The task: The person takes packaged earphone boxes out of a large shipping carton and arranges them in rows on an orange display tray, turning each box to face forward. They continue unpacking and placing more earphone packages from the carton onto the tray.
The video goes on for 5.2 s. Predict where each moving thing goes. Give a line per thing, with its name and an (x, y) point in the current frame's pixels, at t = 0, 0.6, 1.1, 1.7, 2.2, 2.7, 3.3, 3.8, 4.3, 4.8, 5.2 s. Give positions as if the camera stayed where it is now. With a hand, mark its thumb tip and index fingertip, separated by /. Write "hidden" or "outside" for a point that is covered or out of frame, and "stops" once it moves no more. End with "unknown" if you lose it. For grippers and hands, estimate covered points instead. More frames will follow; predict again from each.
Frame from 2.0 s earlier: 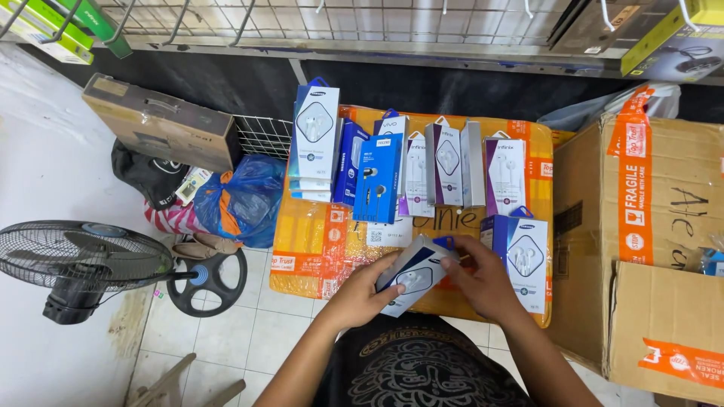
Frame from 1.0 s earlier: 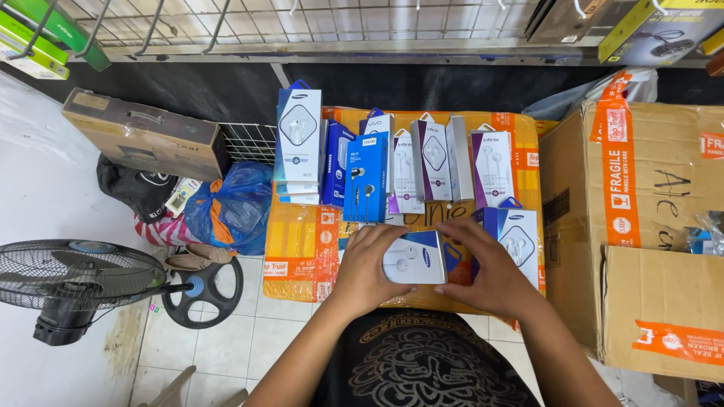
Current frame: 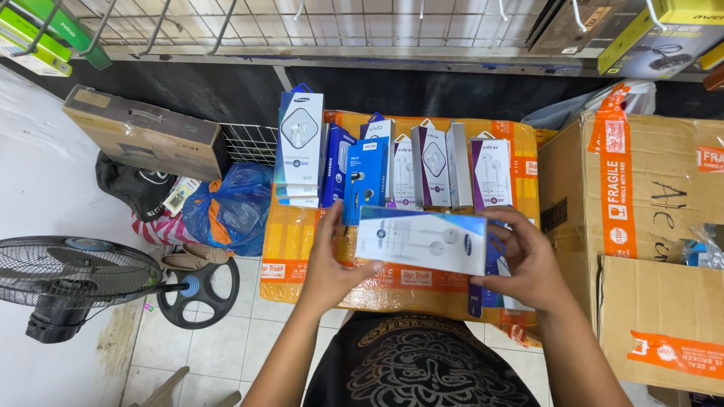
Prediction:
white Samsung earphone box: (421, 241) (403, 242) (394, 266) (381, 280) (378, 274) (394, 270) (403, 267) (397, 267) (392, 268) (385, 262) (392, 245)
white inner tray with earphones: hidden hidden hidden hidden hidden hidden hidden hidden hidden (455, 262) (451, 296)
left hand: (385, 271)/(345, 205) (390, 261)/(387, 231) (419, 294)/(399, 229) (399, 305)/(413, 254) (392, 300)/(413, 249) (401, 297)/(415, 243) (416, 296)/(420, 238) (407, 295)/(413, 241) (397, 294)/(407, 240) (402, 295)/(407, 243) (365, 275)/(342, 249)
right hand: (473, 285)/(482, 217) (446, 276)/(457, 250) (436, 277)/(439, 263) (436, 291)/(429, 266) (433, 284)/(430, 274) (453, 269)/(443, 262) (458, 259)/(457, 233) (435, 283)/(446, 260) (449, 270)/(454, 265) (447, 277)/(452, 250) (446, 297)/(456, 285)

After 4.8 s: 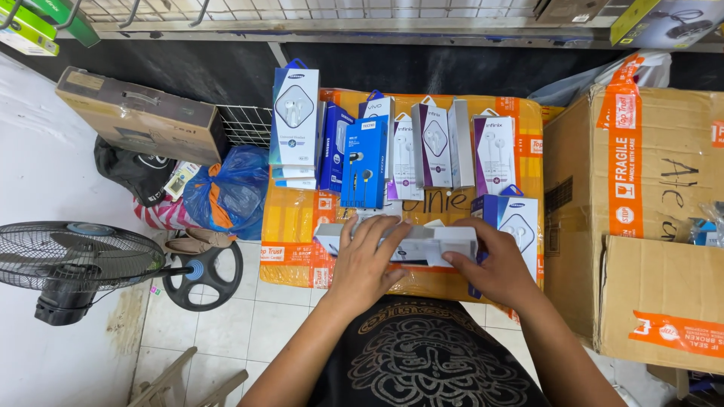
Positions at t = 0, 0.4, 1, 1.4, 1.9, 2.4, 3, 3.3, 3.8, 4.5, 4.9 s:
white Samsung earphone box: (385, 243) (392, 225) (357, 216) (367, 223) (358, 223) (347, 222) (373, 213) (376, 215) (386, 211) (385, 211) (390, 213)
white inner tray with earphones: (456, 243) (451, 277) (442, 242) (449, 249) (445, 254) (462, 217) (410, 216) (417, 218) stops
left hand: (402, 276)/(406, 224) (364, 257)/(341, 230) (346, 238)/(356, 231) (355, 242)/(361, 232) (343, 240)/(350, 230) (336, 237)/(337, 228) (390, 238)/(387, 220) (390, 235)/(390, 225) (417, 255)/(368, 195) (409, 252)/(365, 197) (405, 256)/(378, 198)
right hand: (447, 257)/(453, 230) (446, 278)/(457, 266) (470, 253)/(486, 222) (447, 245)/(447, 230) (450, 257)/(448, 230) (498, 248)/(498, 212) (438, 246)/(443, 224) (437, 240)/(440, 209) (429, 235)/(434, 206) (421, 241)/(430, 212) (421, 244)/(428, 203)

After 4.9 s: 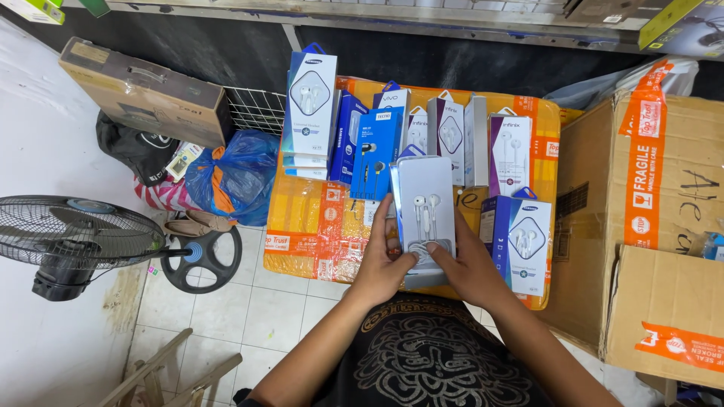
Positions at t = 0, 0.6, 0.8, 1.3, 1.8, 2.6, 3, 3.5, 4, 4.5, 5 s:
white Samsung earphone box: (399, 213) (399, 216) (397, 214) (393, 215) (394, 217) (389, 214) (387, 225) (347, 302) (319, 282) (301, 237) (313, 280)
white inner tray with earphones: (427, 214) (426, 218) (423, 214) (419, 215) (420, 215) (414, 211) (410, 221) (344, 246) (319, 232) (319, 227) (316, 233)
left hand: (412, 256)/(387, 197) (408, 257)/(387, 197) (411, 257)/(387, 197) (414, 248)/(387, 197) (419, 258)/(391, 199) (408, 252)/(379, 199) (402, 260)/(375, 205) (331, 281)/(314, 232) (299, 260)/(285, 220) (283, 242)/(278, 213) (282, 238)/(281, 212)
right hand: (430, 246)/(439, 204) (436, 243)/(451, 199) (431, 249)/(449, 199) (429, 252)/(443, 202) (431, 247)/(449, 203) (434, 248)/(444, 209) (434, 239)/(437, 205) (362, 264)/(361, 226) (326, 247)/(327, 217) (323, 238)/(328, 217) (318, 242)/(326, 225)

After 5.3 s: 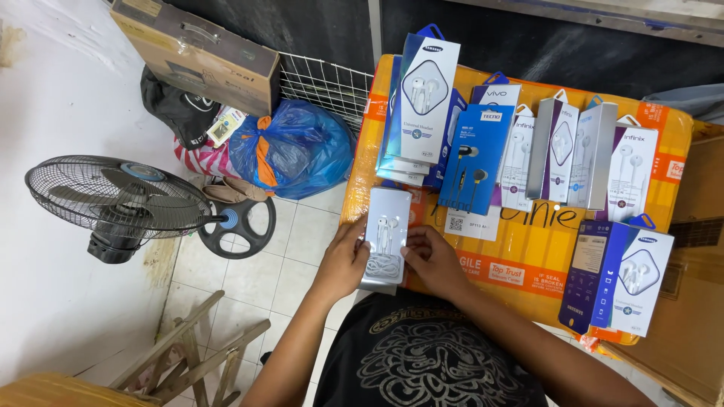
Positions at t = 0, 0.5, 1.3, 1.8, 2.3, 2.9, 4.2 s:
white Samsung earphone box: (379, 286) (388, 257) (392, 295) stops
white inner tray with earphones: (386, 236) (389, 237) (399, 246) stops
dark blue Samsung earphone box: (596, 275) (596, 275) (615, 292) (608, 303) (565, 284) (578, 284) (561, 279)
left hand: (367, 245)/(368, 214) (398, 246)/(389, 219) (589, 330)/(592, 296) (523, 280)/(533, 288) (557, 299)/(562, 260) (574, 306)/(577, 258) (546, 270)/(543, 253)
right hand: (404, 251)/(408, 237) (431, 265)/(434, 258) (614, 326)/(647, 310) (638, 344)/(661, 314) (649, 312)/(671, 294) (624, 304)/(630, 272) (631, 323)/(626, 267)

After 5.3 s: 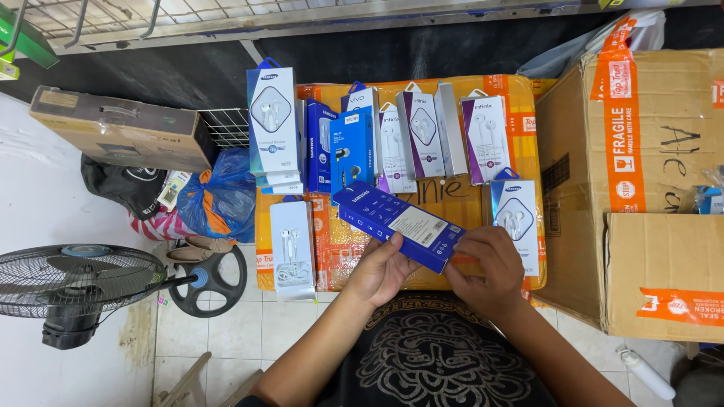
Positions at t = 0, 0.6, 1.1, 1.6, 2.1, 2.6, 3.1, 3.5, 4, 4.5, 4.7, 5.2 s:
dark blue Samsung earphone box: (399, 226) (398, 226) (400, 227) (396, 222) (381, 227) (383, 229) (386, 232) (395, 213) (350, 189) (365, 198) (405, 227) (401, 225)
white inner tray with earphones: hidden hidden hidden hidden hidden hidden hidden (461, 253) (434, 261) (483, 224) (434, 216) (429, 208)
left hand: (396, 235)/(411, 220) (393, 233)/(410, 220) (394, 233)/(410, 221) (377, 222)/(412, 212) (385, 226)/(401, 222) (383, 227)/(396, 224) (374, 223)/(392, 223) (385, 224)/(389, 212) (341, 200)/(345, 200) (359, 213)/(354, 204) (409, 240)/(402, 223) (412, 240)/(406, 218)
right hand: (446, 254)/(459, 246) (440, 256)/(454, 241) (461, 256)/(469, 256) (438, 264)/(440, 258) (429, 263)/(446, 233) (435, 270)/(447, 264) (439, 289)/(439, 248) (460, 264)/(447, 246) (467, 270)/(452, 242) (526, 266)/(512, 232) (484, 253)/(479, 220) (464, 258)/(465, 223)

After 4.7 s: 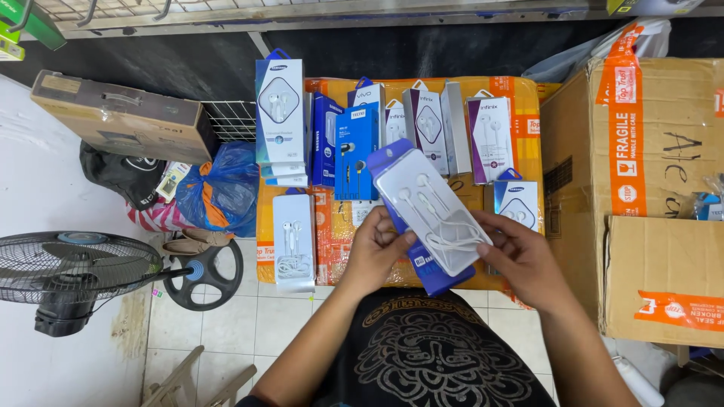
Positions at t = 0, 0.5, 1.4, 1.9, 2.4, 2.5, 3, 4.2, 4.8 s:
dark blue Samsung earphone box: (405, 220) (401, 218) (415, 232) (417, 235) (416, 235) (416, 235) (414, 235) (410, 228) (411, 229)
white inner tray with earphones: (433, 211) (429, 202) (439, 220) (442, 225) (443, 224) (442, 224) (442, 228) stops
left hand: (408, 234)/(402, 216) (412, 234)/(407, 212) (422, 246)/(418, 215) (428, 249)/(421, 219) (439, 264)/(419, 217) (439, 265)/(418, 217) (437, 263)/(420, 218) (429, 245)/(415, 216) (428, 243)/(420, 220)
right hand: (482, 249)/(478, 216) (463, 252)/(465, 218) (435, 246)/(461, 194) (432, 245)/(460, 188) (433, 245)/(462, 188) (434, 247)/(462, 189) (432, 229)/(460, 175) (436, 230)/(464, 164) (437, 231)/(465, 164)

